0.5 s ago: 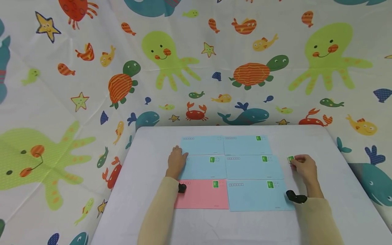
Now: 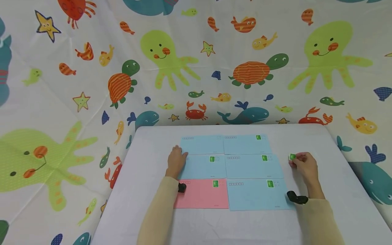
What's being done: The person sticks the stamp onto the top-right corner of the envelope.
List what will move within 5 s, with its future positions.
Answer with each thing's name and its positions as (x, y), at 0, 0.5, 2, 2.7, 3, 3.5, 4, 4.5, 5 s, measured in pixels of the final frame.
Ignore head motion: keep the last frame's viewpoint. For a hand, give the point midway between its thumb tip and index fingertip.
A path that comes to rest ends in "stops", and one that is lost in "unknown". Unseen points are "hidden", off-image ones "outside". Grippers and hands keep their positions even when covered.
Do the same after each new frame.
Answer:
small green postage stamp: (293, 157) (285, 149) (249, 136) (233, 135) (228, 134) (221, 134) (216, 137) stops
right hand: (293, 158) (285, 150) (249, 137) (233, 136) (227, 134) (220, 135) (215, 138) stops

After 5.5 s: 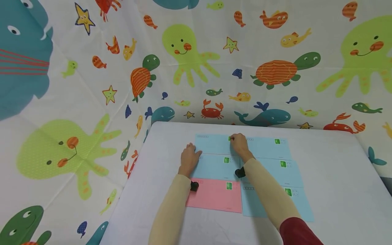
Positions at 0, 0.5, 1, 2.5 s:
right hand: (228, 139) (228, 139) (228, 139) (247, 141)

